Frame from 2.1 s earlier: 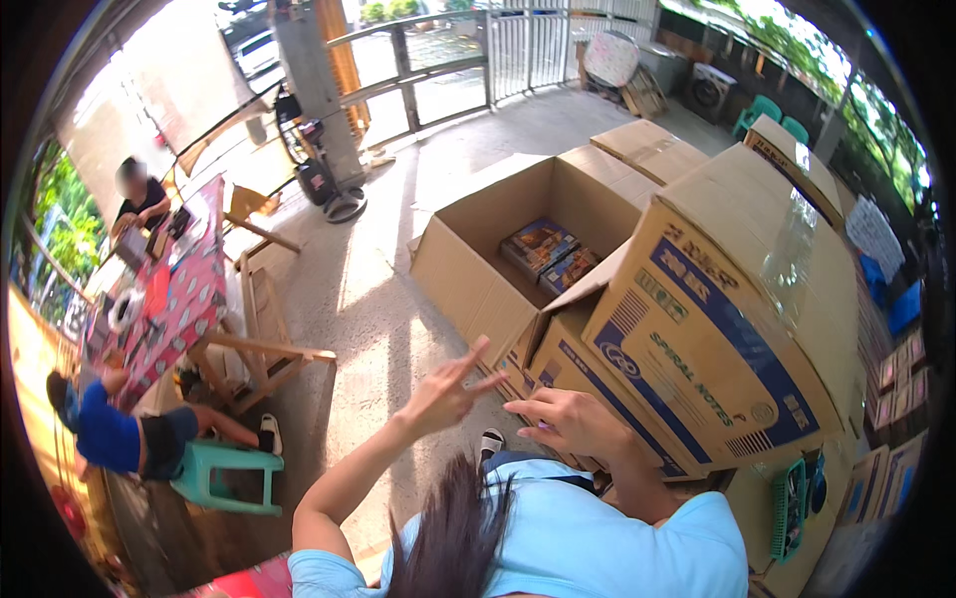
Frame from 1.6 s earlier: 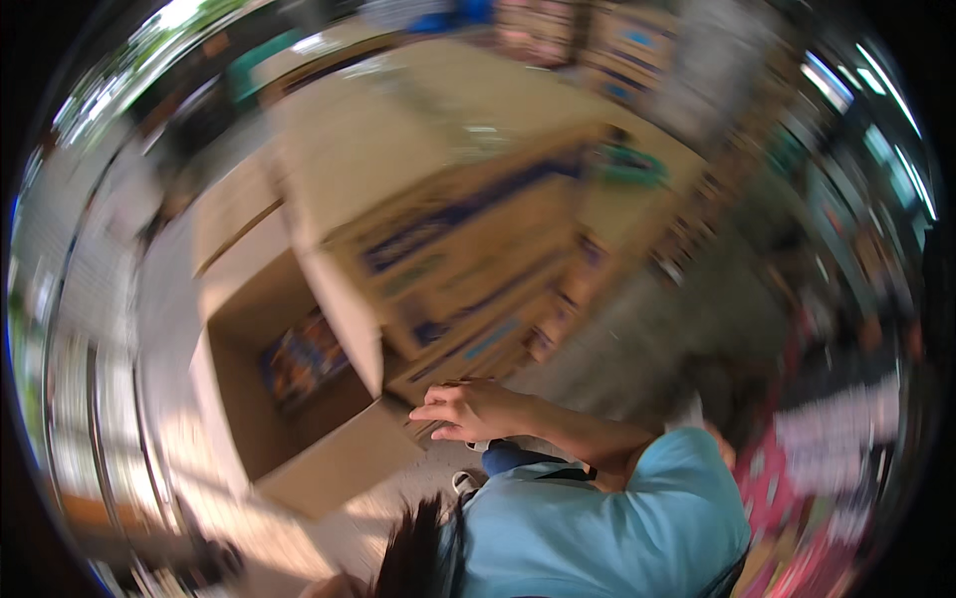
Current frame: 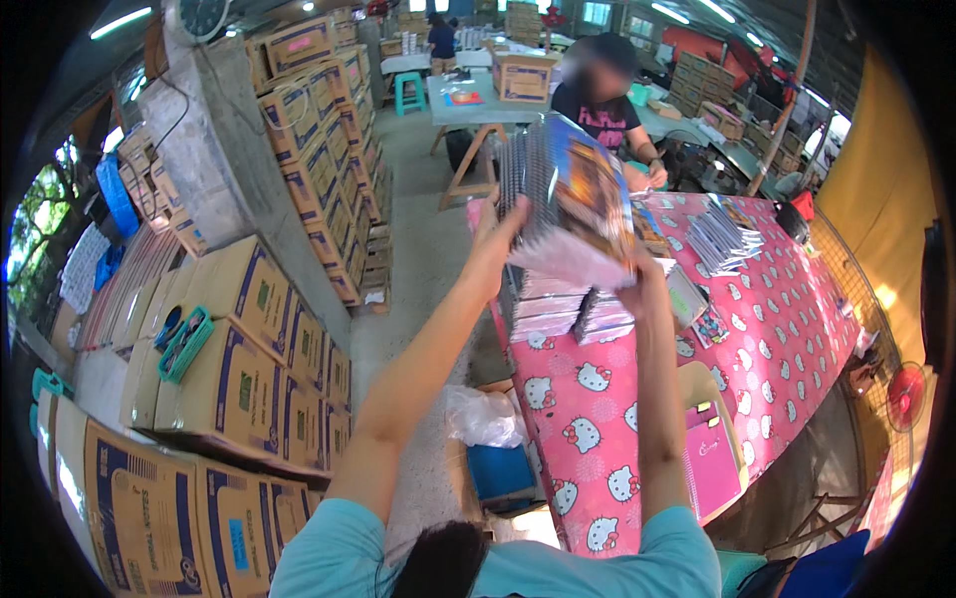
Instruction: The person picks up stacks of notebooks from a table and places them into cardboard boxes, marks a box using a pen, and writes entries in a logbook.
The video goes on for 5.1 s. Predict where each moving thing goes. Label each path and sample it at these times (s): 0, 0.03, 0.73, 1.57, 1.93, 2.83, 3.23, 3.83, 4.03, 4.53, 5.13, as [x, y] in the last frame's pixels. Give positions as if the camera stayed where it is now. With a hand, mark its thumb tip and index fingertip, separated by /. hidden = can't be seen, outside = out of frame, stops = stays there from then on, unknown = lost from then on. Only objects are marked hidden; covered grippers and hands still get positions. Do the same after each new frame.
wrapped pack of spiral notebooks: [586, 194] [600, 210] hidden outside stops
wrapped pack of spiral notebooks: [526, 194] [535, 200] hidden hidden hidden outside stops
wrapped pack of spiral notebooks: hidden hidden hidden hidden hidden hidden [528, 232] [540, 210] [562, 211] [512, 367] outside
wrapped pack of spiral notebooks: hidden hidden hidden hidden hidden hidden [526, 279] [533, 259] [550, 258] [289, 396] hidden
left hand: [519, 199]/[517, 190] [531, 221]/[513, 194] unknown
right hand: [631, 238]/[613, 230] [625, 259]/[605, 247] outside/[191, 573] outside unknown

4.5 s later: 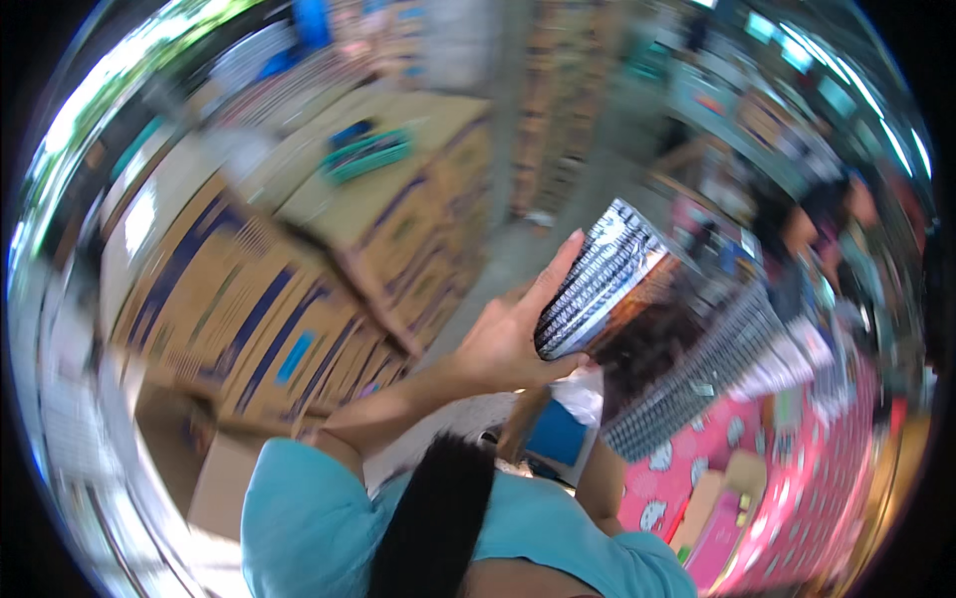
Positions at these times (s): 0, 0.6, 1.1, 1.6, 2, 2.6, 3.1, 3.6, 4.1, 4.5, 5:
wrapped pack of spiral notebooks: [690, 366] [176, 422] [202, 425] [206, 417] stops
wrapped pack of spiral notebooks: [612, 284] [164, 555] [151, 525] [174, 402] [205, 396] [205, 407] stops
wrapped pack of spiral notebooks: [816, 314] [816, 314] [816, 314] [816, 314] [816, 314] [816, 314] [816, 314] [810, 314] [822, 381] [723, 407] [151, 456]
wrapped pack of spiral notebooks: [793, 355] [793, 355] [793, 355] [793, 355] [793, 355] [793, 355] [793, 355] [775, 347] [799, 352] [593, 353] [205, 573]
left hand: [572, 370]/[565, 237] [192, 586]/[185, 578] [174, 554]/[172, 548] [152, 497]/[139, 496] [177, 566]/[175, 567] [214, 506]/[227, 456] [650, 386]/[662, 370] [784, 290]/[770, 296] [793, 388]/[811, 338] [534, 414]/[516, 323] outside/[215, 590]
right hand: [660, 343]/[657, 313] [170, 430]/[165, 390] [198, 443]/[194, 422] [177, 395]/[160, 354] [224, 436]/[208, 400] [274, 473]/[246, 433] [830, 364]/[828, 378] [819, 349]/[809, 362] [795, 425]/[797, 403] [680, 409]/[681, 375] [176, 426]/[175, 414]

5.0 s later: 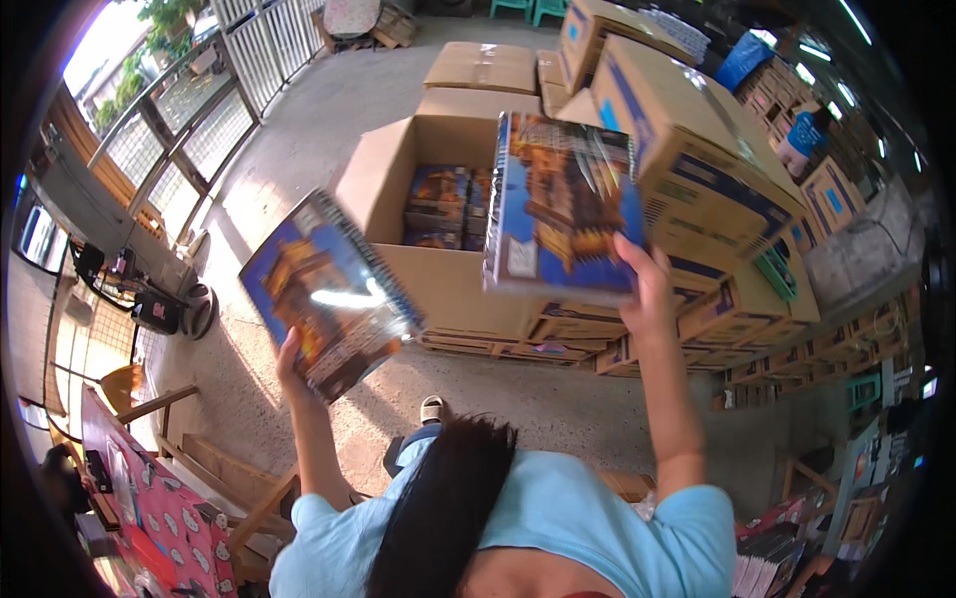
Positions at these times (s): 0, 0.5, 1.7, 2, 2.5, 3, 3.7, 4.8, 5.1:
wrapped pack of spiral notebooks: [565, 206] [440, 247] [427, 226] stops
wrapped pack of spiral notebooks: [329, 296] [279, 291] [495, 256] stops
wrapped pack of spiral notebooks: [778, 572] [778, 572] [778, 572] [778, 572] [778, 572] [778, 572] [776, 567] [450, 170] [449, 169]
wrapped pack of spiral notebooks: [749, 577] [749, 577] [749, 577] [749, 577] [749, 577] [749, 577] [780, 534] [295, 264] [382, 181]
left hand: [294, 333]/[308, 318] [246, 310]/[251, 304] [294, 226]/[286, 217] [342, 209]/[355, 184] [719, 474]/[727, 468] [779, 526]/[761, 527] [776, 556]/[811, 515] [253, 310]/[251, 288] [346, 212]/[342, 192]
right hand: [633, 246]/[622, 229] [470, 267]/[478, 263] [517, 279]/[507, 249] [491, 228]/[491, 195] [731, 568]/[729, 565] [747, 592]/[731, 593] [733, 573]/[742, 559] [463, 190]/[479, 168] [442, 161]/[457, 144]

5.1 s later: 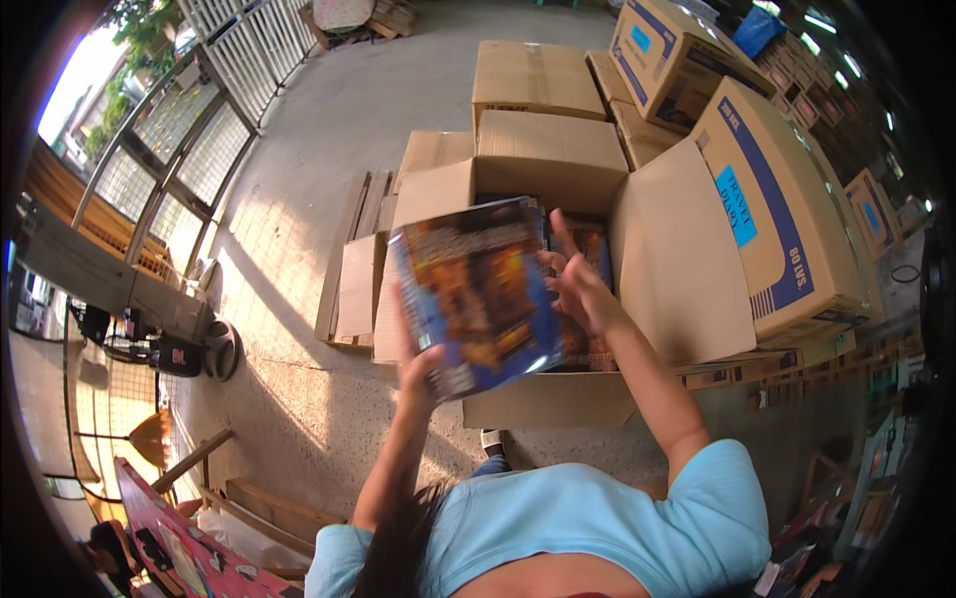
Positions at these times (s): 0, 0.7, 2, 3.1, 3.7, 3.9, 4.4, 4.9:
wrapped pack of spiral notebooks: [475, 296] [592, 235] hidden hidden [591, 235] stops
wrapped pack of spiral notebooks: hidden hidden outside outside [710, 410] [596, 313] [550, 311] [509, 309]
wrapped pack of spiral notebooks: hidden hidden outside [806, 574] [500, 464] [381, 482] [465, 355] [591, 320]
left hand: [439, 352]/[410, 298] [528, 267]/[522, 234] [786, 587]/[774, 583] [785, 574]/[811, 540] [468, 527]/[494, 488] [361, 534]/[371, 494] [433, 393]/[434, 358] [538, 353]/[526, 307]
right hand: [551, 263]/[555, 222] [588, 277]/[576, 248] outside outside/[736, 595] [767, 443]/[757, 425] [654, 316]/[634, 322] [560, 319]/[549, 275] [600, 361]/[587, 332]

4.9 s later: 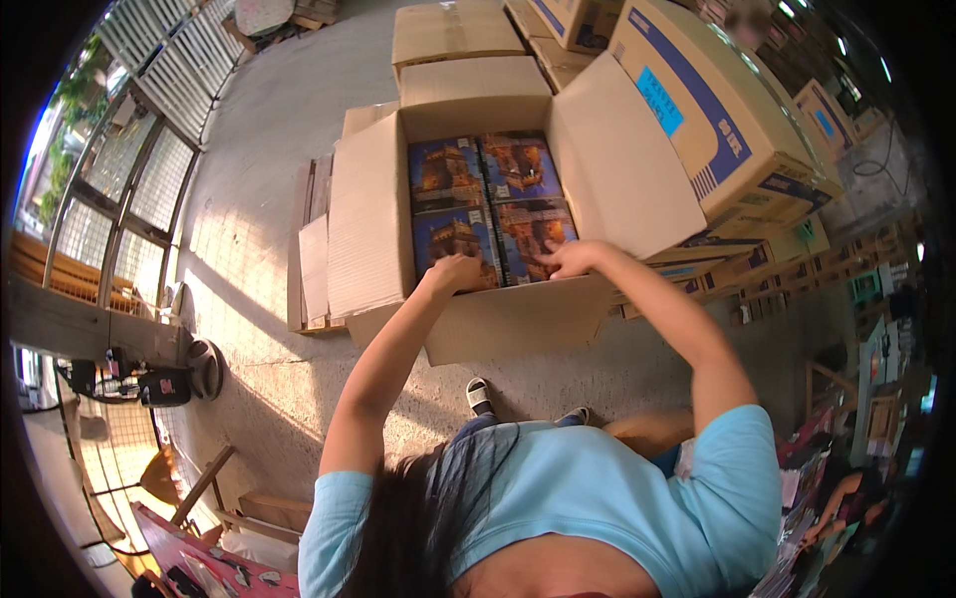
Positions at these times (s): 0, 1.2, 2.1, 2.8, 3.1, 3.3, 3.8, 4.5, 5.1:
wrapped pack of spiral notebooks: [801, 475] [801, 475] [782, 482] [753, 338] [544, 192] [472, 152] [440, 150] stops
wrapped pack of spiral notebooks: [786, 487] [786, 487] [798, 461] [604, 368] [363, 398] [343, 407] [468, 207] [523, 155] [515, 137]
left hand: [490, 282]/[470, 242] [795, 454]/[779, 454] [800, 478]/[822, 448] [576, 427]/[528, 362] [346, 462]/[324, 425] [330, 466]/[317, 431] [433, 240]/[391, 195] [453, 194]/[443, 166] [721, 377]/[739, 349]
right hand: [554, 279]/[536, 254] [788, 498]/[776, 505] [776, 476]/[773, 462] [803, 388]/[800, 342] [611, 217]/[613, 167] [500, 152]/[507, 126] [502, 191]/[516, 128] [516, 194]/[499, 161] [744, 452]/[752, 448]

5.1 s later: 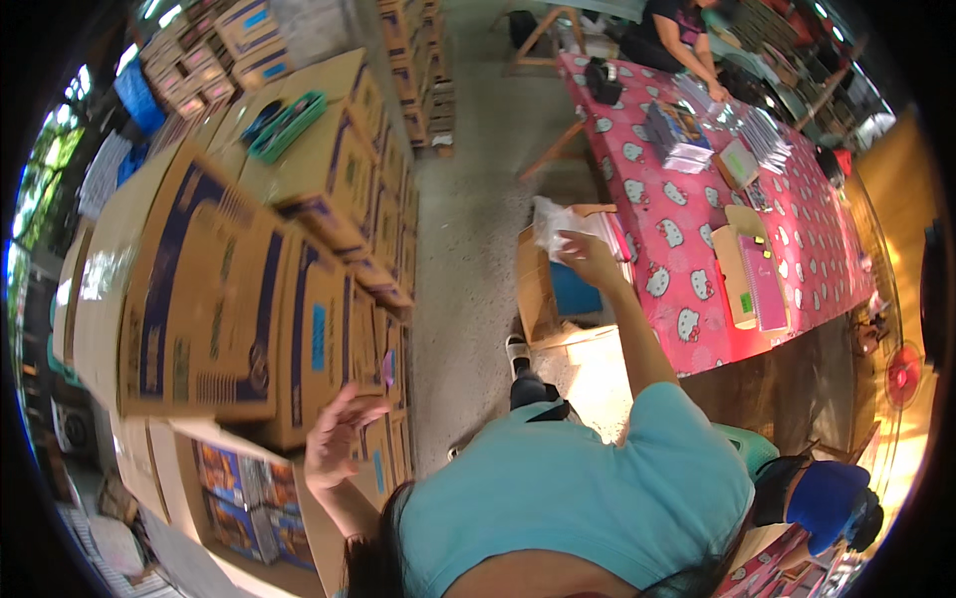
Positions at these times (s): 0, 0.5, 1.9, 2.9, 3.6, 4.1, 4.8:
wrapped pack of spiral notebooks: [678, 132] [678, 132] [661, 185] [262, 541] [292, 543] [292, 543] hidden
wrapped pack of spiral notebooks: [683, 160] [683, 160] [628, 171] outside [252, 526] [262, 514] hidden
left hand: [355, 477]/[351, 386] [564, 198]/[556, 174] [655, 177]/[630, 128] outside [266, 556]/[262, 548] [251, 463]/[224, 464] [268, 496]/[259, 497]
right hand: [556, 258]/[558, 235] [697, 152]/[714, 171] [649, 208]/[632, 207] [242, 516]/[250, 519] [246, 524]/[225, 506] [305, 520]/[277, 513] [303, 102]/[308, 93]

